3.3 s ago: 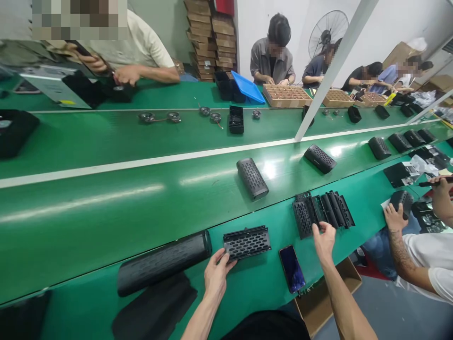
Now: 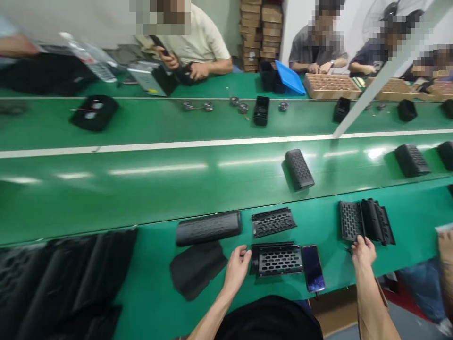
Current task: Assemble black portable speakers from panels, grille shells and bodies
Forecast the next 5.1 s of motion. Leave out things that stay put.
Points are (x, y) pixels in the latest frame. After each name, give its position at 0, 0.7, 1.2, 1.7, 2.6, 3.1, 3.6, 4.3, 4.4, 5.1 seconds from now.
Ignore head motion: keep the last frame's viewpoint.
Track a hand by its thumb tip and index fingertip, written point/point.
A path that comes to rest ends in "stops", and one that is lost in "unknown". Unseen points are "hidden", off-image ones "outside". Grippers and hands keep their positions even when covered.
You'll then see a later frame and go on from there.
black perforated grille shell: (350, 220) (275, 219) (271, 219) stops
black perforated grille shell: (380, 222) (380, 222) (380, 222) (369, 217) (280, 261) (279, 257) (267, 266) (273, 255) (275, 256) (270, 262)
black fabric sheet: (197, 268) (197, 268) (197, 268) (197, 268) (197, 268) (197, 268) (193, 268) (270, 261) (272, 261) (269, 265)
left hand: (248, 251)/(246, 247) (251, 236)/(252, 232) (246, 243)/(243, 240) (247, 248)/(243, 245) (260, 260)/(256, 245) (242, 262)/(240, 258) (216, 268)/(219, 272) (249, 258)/(248, 255) (253, 256)/(251, 253) (250, 249)/(250, 247)
right hand: (355, 230)/(361, 234) (281, 206)/(282, 202) (378, 239)/(368, 244) (367, 223)/(365, 223) (298, 259)/(299, 242) (297, 254)/(303, 241) (249, 276)/(252, 260) (290, 249)/(294, 250) (293, 247)/(298, 248) (292, 246)/(299, 247)

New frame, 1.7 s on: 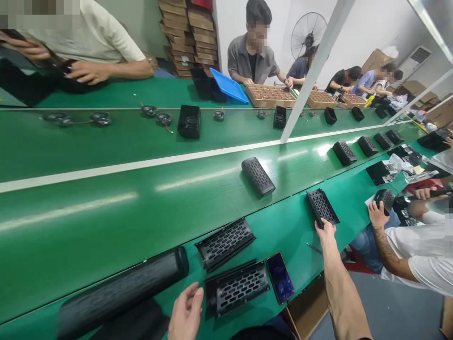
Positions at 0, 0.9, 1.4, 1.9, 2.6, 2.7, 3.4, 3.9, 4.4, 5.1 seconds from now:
black perforated grille shell: (322, 208) (238, 293) (239, 287) (215, 315) (231, 289) (233, 288) (226, 300) (224, 305) (234, 290) (233, 283)
black fabric sheet: (134, 324) (134, 324) (134, 324) outside (229, 296) (232, 294) (223, 306) (218, 317) (228, 300) (228, 300)
left hand: (199, 290)/(196, 287) (217, 299)/(214, 280) (195, 312)/(193, 306) (155, 339)/outside (205, 303)/(202, 299) (209, 297)/(207, 294) (201, 292)/(202, 288) (197, 303)/(197, 300) (207, 295)/(210, 283) (182, 332)/(187, 319)
right hand: (323, 213)/(322, 213) (263, 277)/(264, 256) (263, 271)/(269, 252) (201, 330)/(206, 304) (254, 269)/(260, 267) (258, 265)/(264, 263) (254, 265)/(263, 262) (249, 274)/(258, 267) (258, 263)/(262, 255) (288, 266)/(296, 255)

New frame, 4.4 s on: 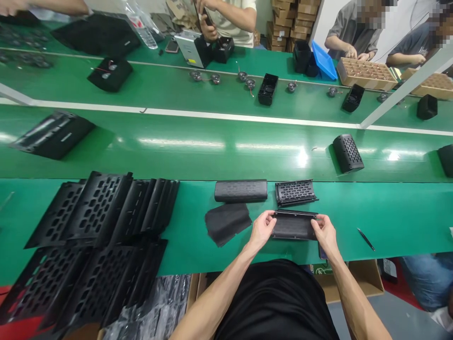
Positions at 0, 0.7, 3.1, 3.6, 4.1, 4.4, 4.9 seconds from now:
black perforated grille shell: hidden hidden hidden (216, 290) (216, 290) (216, 290) (226, 310)
left hand: (275, 220)/(276, 214) (261, 230)/(260, 227) unknown
right hand: (313, 219)/(314, 217) (334, 237)/(340, 235) unknown

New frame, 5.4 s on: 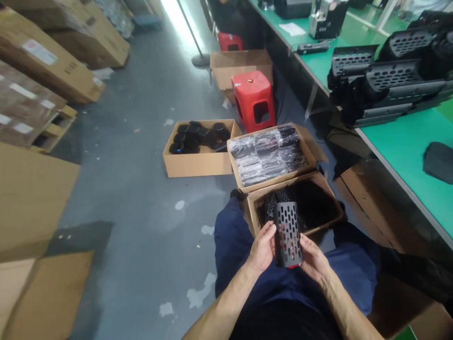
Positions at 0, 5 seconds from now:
left hand: (278, 226)/(275, 228) (264, 218)/(292, 223)

